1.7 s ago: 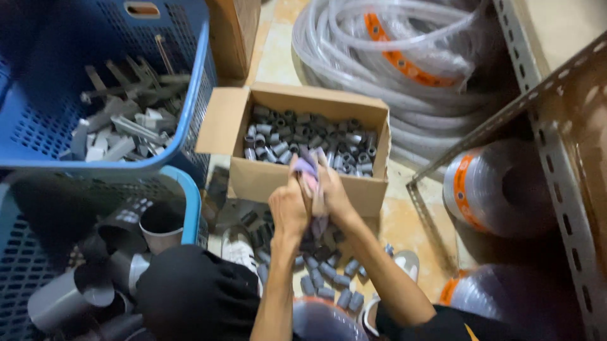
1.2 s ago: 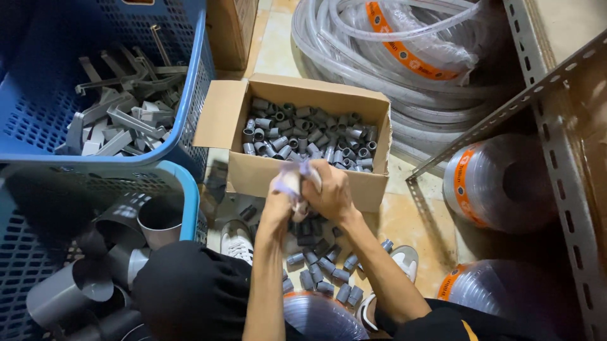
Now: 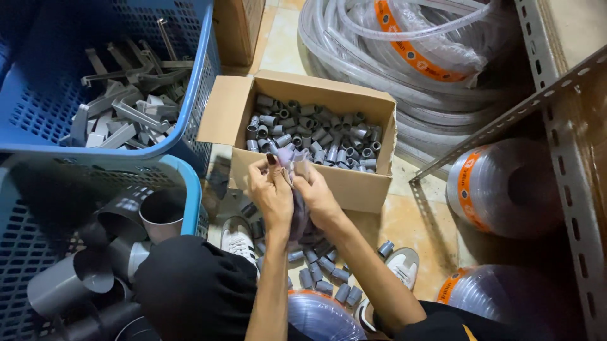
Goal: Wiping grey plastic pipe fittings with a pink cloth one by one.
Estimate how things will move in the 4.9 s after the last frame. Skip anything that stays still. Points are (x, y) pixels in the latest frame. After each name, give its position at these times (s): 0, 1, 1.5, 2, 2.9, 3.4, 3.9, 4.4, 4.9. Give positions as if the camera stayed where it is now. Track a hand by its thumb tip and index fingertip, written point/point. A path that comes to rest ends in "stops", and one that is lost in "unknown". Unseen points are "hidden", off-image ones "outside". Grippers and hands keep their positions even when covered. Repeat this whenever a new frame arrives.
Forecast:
pink and lilac cloth: (295, 180) (311, 161) (304, 190) (298, 213) (309, 135) (287, 177) (344, 149) (299, 192) (322, 173)
grey plastic pipe fitting: hidden hidden hidden hidden (306, 130) (291, 148) (299, 156) (295, 158) (301, 158)
left hand: (274, 158)/(281, 170) (280, 168)/(290, 176) (278, 166)/(294, 174) (283, 165)/(287, 166) (275, 164)/(283, 165) (280, 163)/(290, 156) (295, 165)/(285, 158) (297, 169)/(299, 159) (340, 189)/(301, 154)
right hand: (283, 169)/(280, 166) (322, 154)/(298, 156) (303, 161)/(295, 162) (298, 221)/(301, 211) (309, 151)/(309, 136) (287, 175)/(277, 154) (381, 139)/(347, 122) (296, 161)/(291, 171) (364, 143)/(351, 160)

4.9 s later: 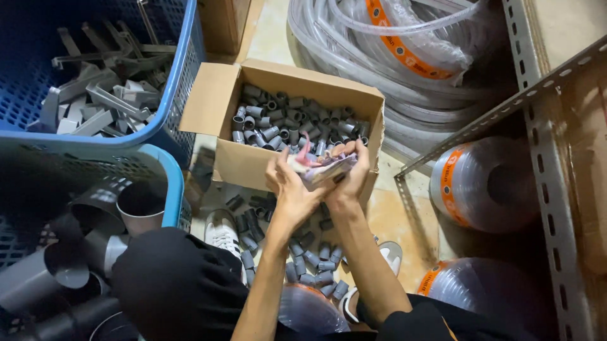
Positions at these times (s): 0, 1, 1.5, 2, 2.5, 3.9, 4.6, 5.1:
pink and lilac cloth: (319, 167) (310, 152) (289, 165) (291, 158) (318, 163) (320, 179) (328, 125) (301, 160)
grey plastic pipe fitting: (298, 151) (312, 154) (312, 149) (312, 144) (304, 159) (283, 167) (277, 164) (274, 158)
left hand: (337, 183)/(297, 147) (328, 165)/(307, 141) (268, 154)/(292, 174) (304, 163)/(284, 133) (307, 166)/(304, 160) (268, 156)/(291, 162) (258, 152)/(278, 154) (252, 148)/(273, 144)
right hand: (363, 138)/(349, 154) (335, 146)/(322, 161) (309, 147)/(297, 160) (311, 155)/(309, 141) (332, 137)/(320, 138) (346, 135)/(323, 146) (332, 136)/(332, 125) (324, 136)/(312, 133)

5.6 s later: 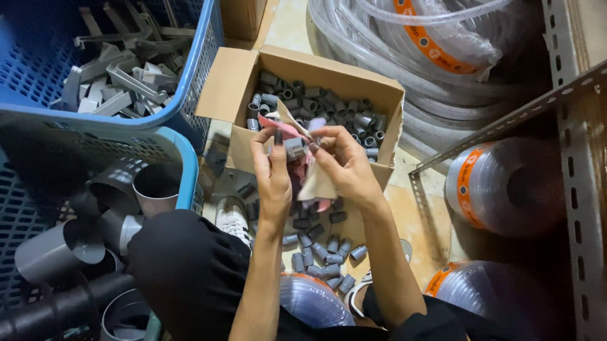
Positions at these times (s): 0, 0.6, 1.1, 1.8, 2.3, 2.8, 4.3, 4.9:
pink and lilac cloth: (309, 166) (310, 166) (297, 178) (333, 136) (330, 160) (338, 154) (383, 153) (342, 139)
grey plastic pipe fitting: (295, 148) (285, 143) (283, 169) (321, 149) (306, 157) hidden (327, 174) hidden
left hand: (278, 140)/(277, 129) (269, 137)/(272, 133) (271, 147)/(282, 163) (314, 157)/(309, 138) (289, 148)/(309, 170) (312, 154)/(315, 171) (328, 179)/(314, 182) (327, 169)/(319, 175)
right hand: (313, 157)/(312, 132) (320, 150)/(322, 168) (302, 199)/(302, 206) (321, 153)/(318, 153) (308, 166)/(313, 167) (333, 145)/(328, 166) (393, 122)/(393, 134) (326, 140)/(323, 131)

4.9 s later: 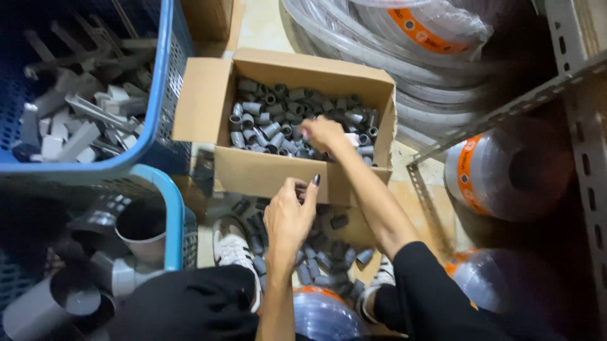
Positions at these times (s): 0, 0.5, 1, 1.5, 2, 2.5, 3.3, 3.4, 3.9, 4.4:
pink and lilac cloth: (327, 138) (318, 135) (343, 196) (319, 180) (301, 185) (315, 189) (333, 181) (340, 194) (312, 194) (334, 208)
grey plastic pipe fitting: hidden (303, 122) (296, 174) (297, 181) (284, 178) (312, 180) (329, 184) (326, 194) (307, 187) (328, 190)
left hand: (314, 188)/(306, 192) (287, 180)/(288, 177) (283, 184)/(287, 175) (285, 183)/(291, 173) (286, 185)/(292, 171) (297, 187)/(304, 176) (334, 196)/(305, 182) (335, 204)/(315, 165) (314, 191)/(313, 213) (331, 201)/(327, 180)
right hand: (311, 141)/(307, 132) (300, 130)/(306, 120) (367, 144)/(340, 161) (347, 166)/(299, 171) (342, 179)/(333, 137) (327, 167)/(312, 160) (348, 152)/(334, 145) (346, 154)/(329, 152) (321, 183)/(313, 188) (322, 167)/(319, 175)

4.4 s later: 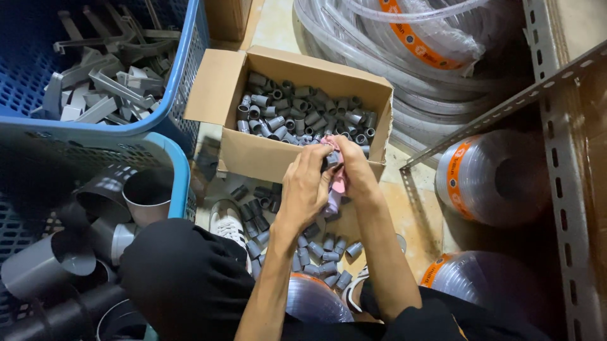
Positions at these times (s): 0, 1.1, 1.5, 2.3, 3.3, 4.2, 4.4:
pink and lilac cloth: (335, 178) (333, 181) (318, 165) (312, 215) (317, 145) (309, 147) (306, 168)
grey plastic pipe fitting: (331, 159) (320, 156) (304, 155) hidden hidden hidden hidden
left hand: (333, 166)/(332, 148) (319, 158)/(320, 139) (293, 154)/(307, 182) (307, 176)/(297, 173) (307, 146)/(310, 143) (300, 154)/(295, 140) (265, 146)/(295, 151)
right hand: (327, 140)/(324, 148) (327, 138)/(323, 154) (305, 162)/(315, 157) (299, 200)/(306, 200) (313, 140)/(323, 137) (316, 158)/(311, 138) (320, 164)/(318, 154)

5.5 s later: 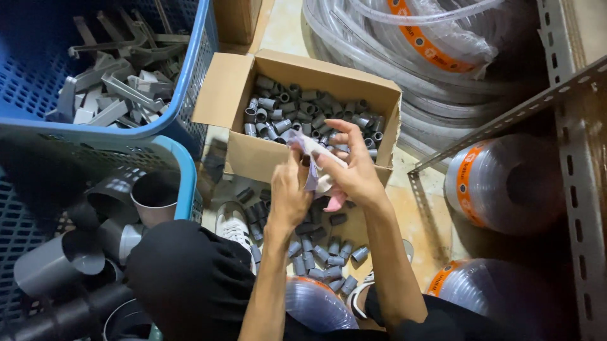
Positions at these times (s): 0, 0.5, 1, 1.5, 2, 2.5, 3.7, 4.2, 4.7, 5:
pink and lilac cloth: (319, 167) (311, 169) (313, 172) (315, 163) (341, 157) (304, 151) (304, 213) (344, 124) (340, 149) (356, 127)
left hand: (313, 167)/(309, 156) (317, 165)/(306, 135) (303, 152)/(304, 138) (300, 152)/(292, 130) (310, 161)/(303, 147) (312, 169)/(284, 142) (301, 162)/(305, 157) (298, 161)/(301, 156) (307, 157)/(310, 152) (309, 163)/(311, 158)
right hand: (321, 156)/(331, 122) (295, 172)/(297, 156) (311, 154)/(306, 153) (316, 143)/(311, 155) (356, 134)/(346, 144) (314, 153)/(308, 138) (295, 218)/(312, 219) (348, 138)/(347, 125) (345, 163)/(343, 150) (351, 144)/(357, 132)

